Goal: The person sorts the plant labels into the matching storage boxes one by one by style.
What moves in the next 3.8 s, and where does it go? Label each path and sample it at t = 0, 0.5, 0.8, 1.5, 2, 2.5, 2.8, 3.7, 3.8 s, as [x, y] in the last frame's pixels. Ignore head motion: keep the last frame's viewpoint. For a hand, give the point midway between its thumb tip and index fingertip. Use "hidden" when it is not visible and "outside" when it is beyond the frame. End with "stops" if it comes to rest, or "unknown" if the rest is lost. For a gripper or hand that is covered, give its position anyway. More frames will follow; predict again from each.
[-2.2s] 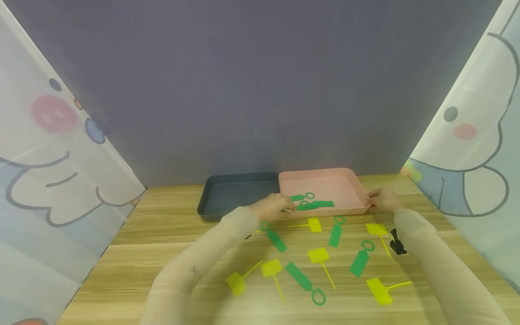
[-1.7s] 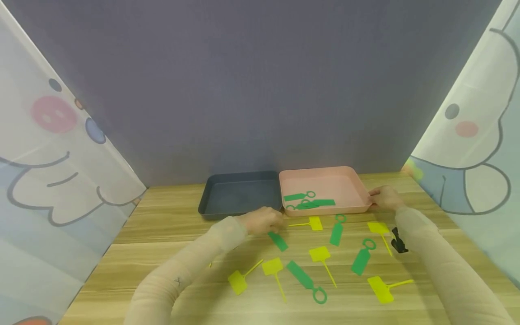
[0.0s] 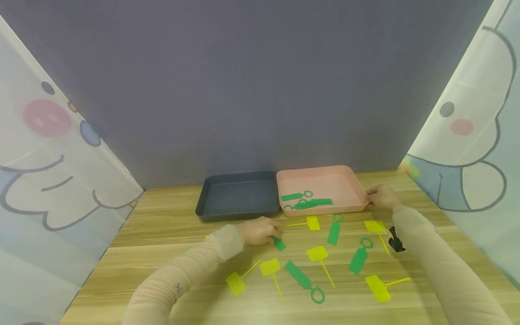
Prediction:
green ring-top plant label: [277, 242] [278, 241] [278, 241] [280, 242] [289, 240] [301, 231] [307, 221] [313, 189] [314, 187]
left hand: [277, 247] [278, 247] [278, 247] [280, 246] [288, 244] [301, 233] [307, 225] [316, 195] [316, 192]

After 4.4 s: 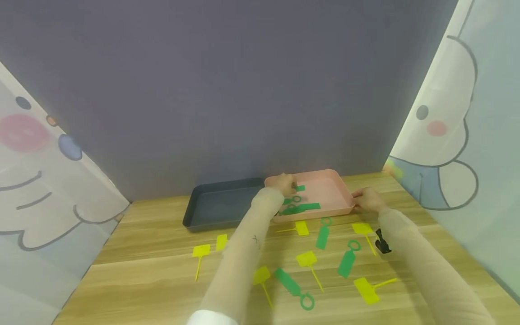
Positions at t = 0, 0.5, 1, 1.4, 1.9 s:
left hand: [299, 192] [295, 198] [292, 199] stops

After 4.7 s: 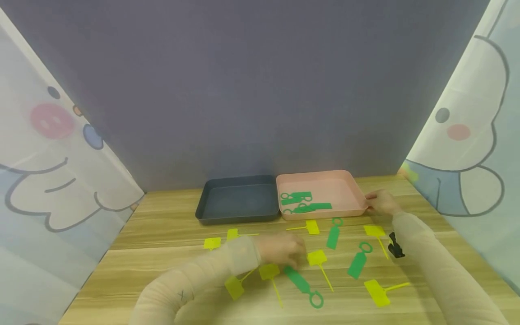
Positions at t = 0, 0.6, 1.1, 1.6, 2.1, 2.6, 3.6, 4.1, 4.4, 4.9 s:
green ring-top plant label: [301, 283] [301, 283] [304, 288] [305, 289] [304, 288] [304, 288] [308, 281] [313, 244] [313, 216] [316, 196]
left hand: [301, 270] [302, 283] [304, 292] [303, 294] [303, 293] [304, 294] [306, 284] [310, 247] [311, 221] [314, 202]

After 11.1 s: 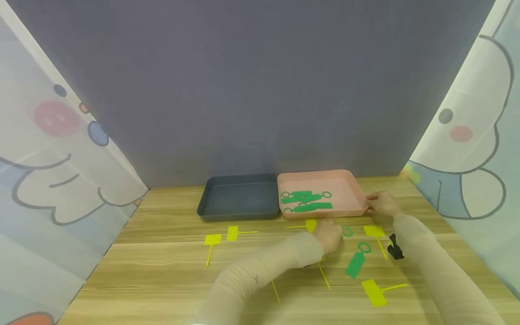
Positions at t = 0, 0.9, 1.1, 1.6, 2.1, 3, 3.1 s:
green ring-top plant label: [342, 233] [342, 238] [343, 239] [346, 239] [348, 223] [314, 185] [311, 184]
left hand: [340, 245] [339, 248] [339, 248] [344, 246] [348, 228] [315, 190] [313, 188]

